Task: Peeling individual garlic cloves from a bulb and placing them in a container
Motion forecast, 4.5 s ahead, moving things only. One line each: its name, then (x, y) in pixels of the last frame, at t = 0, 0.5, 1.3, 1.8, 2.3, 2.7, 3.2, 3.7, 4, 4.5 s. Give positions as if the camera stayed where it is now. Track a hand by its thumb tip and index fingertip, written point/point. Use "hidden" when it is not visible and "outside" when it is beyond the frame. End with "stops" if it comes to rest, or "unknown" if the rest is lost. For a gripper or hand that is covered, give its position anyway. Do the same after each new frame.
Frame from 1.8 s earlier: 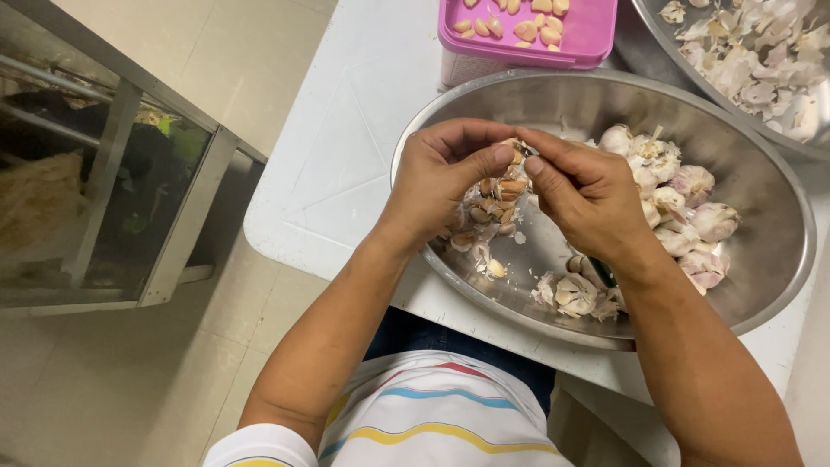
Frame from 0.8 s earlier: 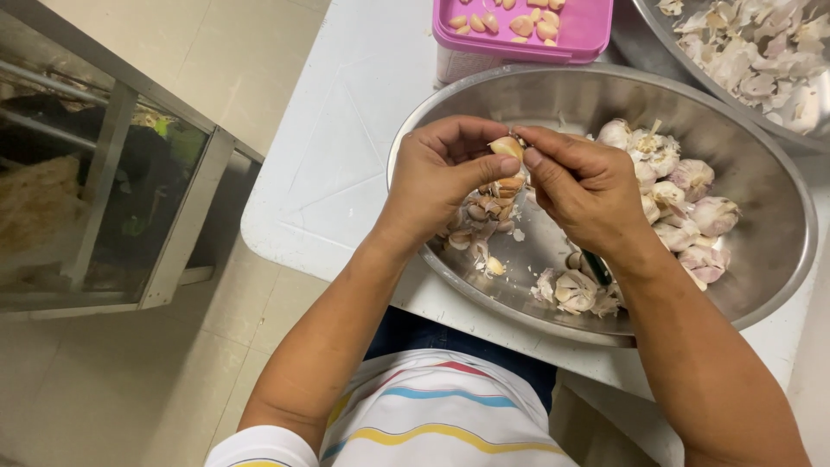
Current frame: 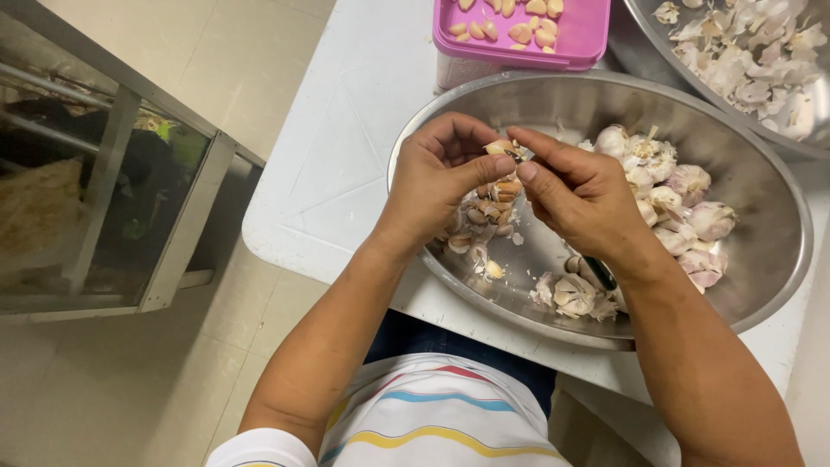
small knife with dark green handle: (598, 271) (599, 271) (603, 274) (609, 275) (610, 275) (610, 275) (521, 159) stops

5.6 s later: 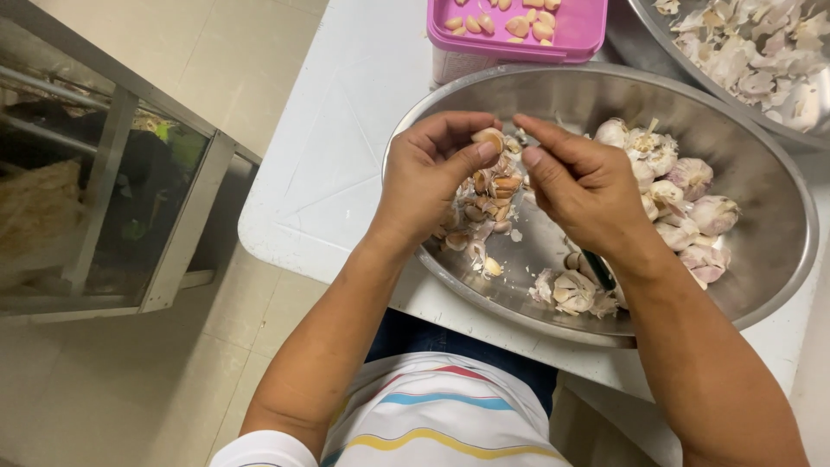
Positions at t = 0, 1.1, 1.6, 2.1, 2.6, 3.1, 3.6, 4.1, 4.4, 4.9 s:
small knife with dark green handle: (598, 269) (593, 268) (594, 268) (602, 274) (556, 207) (513, 142) (594, 274) stops
left hand: (498, 144)/(490, 115) (495, 144)/(489, 122) (492, 141)/(487, 117) (495, 142)/(489, 117) (498, 144)/(490, 121) (500, 153)/(498, 121) (512, 164)/(501, 126) (506, 159)/(489, 120) (514, 169)/(496, 127) (517, 173)/(497, 130)
right hand: (529, 155)/(518, 122) (519, 155)/(509, 124) (520, 160)/(509, 134) (515, 155)/(505, 129) (506, 156)/(497, 133) (514, 151)/(503, 120) (509, 157)/(498, 131) stops

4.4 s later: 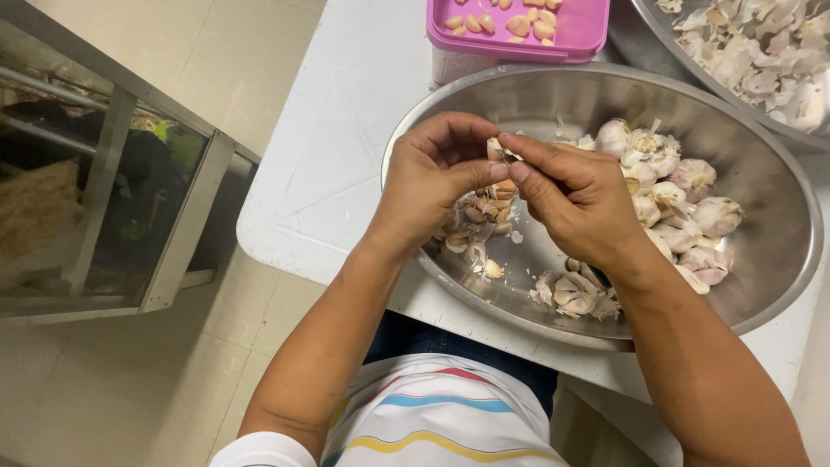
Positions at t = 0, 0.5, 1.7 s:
small knife with dark green handle: (600, 276) (601, 276) (565, 255)
left hand: (515, 171)/(497, 129) (518, 176)/(498, 132) (501, 160)/(485, 130)
right hand: (512, 163)/(500, 136) (513, 162)/(500, 138) (527, 153)/(519, 125)

